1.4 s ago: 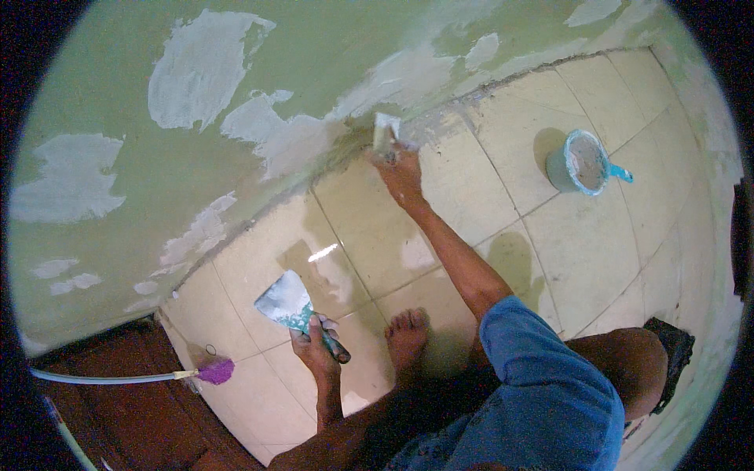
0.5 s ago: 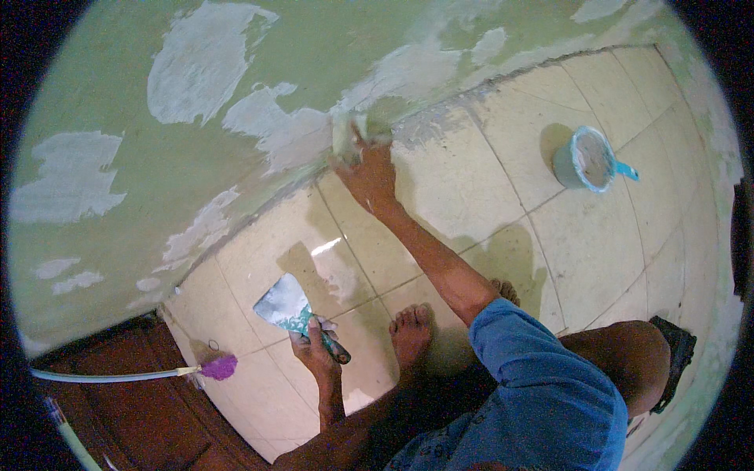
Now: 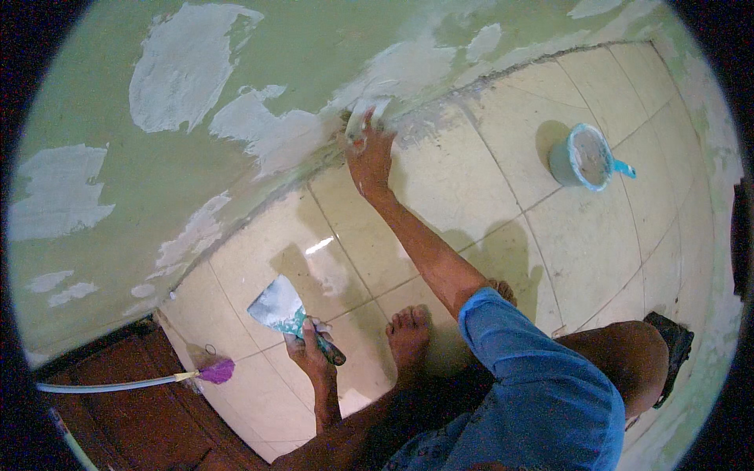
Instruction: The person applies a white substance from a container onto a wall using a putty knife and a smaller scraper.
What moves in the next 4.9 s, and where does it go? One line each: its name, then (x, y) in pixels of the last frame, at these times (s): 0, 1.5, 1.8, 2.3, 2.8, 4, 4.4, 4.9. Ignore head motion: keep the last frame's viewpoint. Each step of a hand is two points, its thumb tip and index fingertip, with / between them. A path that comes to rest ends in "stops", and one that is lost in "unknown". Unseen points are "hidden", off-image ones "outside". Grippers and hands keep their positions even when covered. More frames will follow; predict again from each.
wide putty knife with teal handle: (289, 314) (290, 312) (290, 315) (289, 315) (288, 316) (320, 292) (319, 292) (296, 291)
small scraper with orange grip: (365, 118) (362, 146) (397, 113) (397, 125) (449, 95) (346, 254) (355, 219) hidden
left hand: (307, 322)/(308, 322) (309, 321)/(309, 322) (308, 324)/(308, 324) (308, 322)/(309, 323) (307, 324)/(308, 324) (309, 307)/(316, 293) (305, 309)/(315, 297) (284, 318)/(297, 303)
right hand: (345, 140)/(375, 109) (359, 159)/(380, 133) (377, 123)/(390, 111) (400, 112)/(392, 113) (440, 105)/(432, 107) (345, 246)/(344, 236) (354, 216)/(356, 206) (373, 252)/(354, 251)

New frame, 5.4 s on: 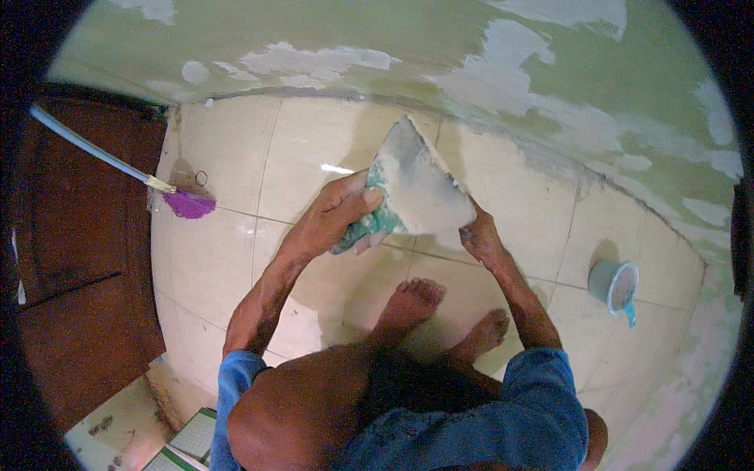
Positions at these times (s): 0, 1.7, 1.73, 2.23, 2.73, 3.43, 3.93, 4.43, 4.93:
wide putty knife with teal handle: (403, 191) (420, 218) (419, 218) (417, 212) (404, 174) (346, 182) (343, 199) (353, 201) (371, 204)
small scraper with orange grip: hidden (480, 196) (475, 190) (463, 180) (473, 197) (545, 184) (566, 166) (554, 162) (536, 134)
left hand: (380, 198)/(395, 197) (403, 217)/(410, 232) (404, 218)/(411, 233) (405, 217)/(414, 219) (392, 198)/(394, 182) (341, 205)/(344, 203) (337, 219)/(339, 224) (345, 221)/(348, 224) (361, 223)/(361, 228)
right hand: (466, 203)/(453, 187) (485, 201)/(487, 190) (485, 201)/(489, 188) (489, 197)/(481, 178) (487, 204)/(488, 179) (540, 189)/(543, 181) (557, 161)/(558, 160) (540, 150)/(550, 155) (523, 130)/(544, 140)

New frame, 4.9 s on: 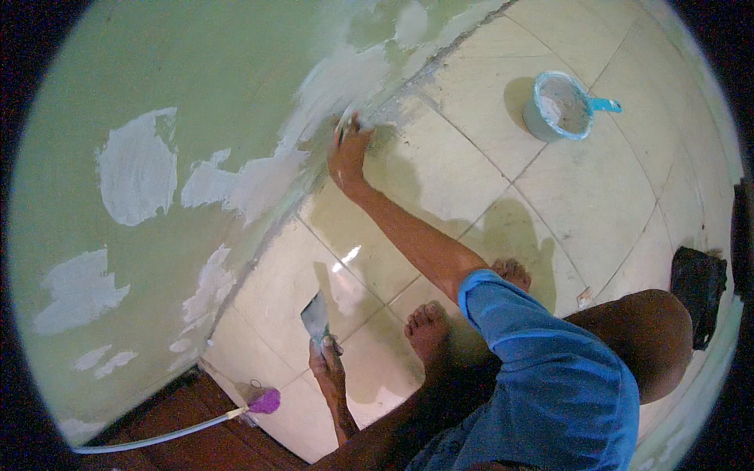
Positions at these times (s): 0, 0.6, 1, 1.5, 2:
small scraper with orange grip: (348, 121) (347, 118) (348, 114) (354, 110) (318, 143)
right hand: (338, 135)/(357, 114) (346, 125)/(355, 119) (335, 129)/(346, 125) (335, 122)/(346, 108) (319, 146)/(328, 119)

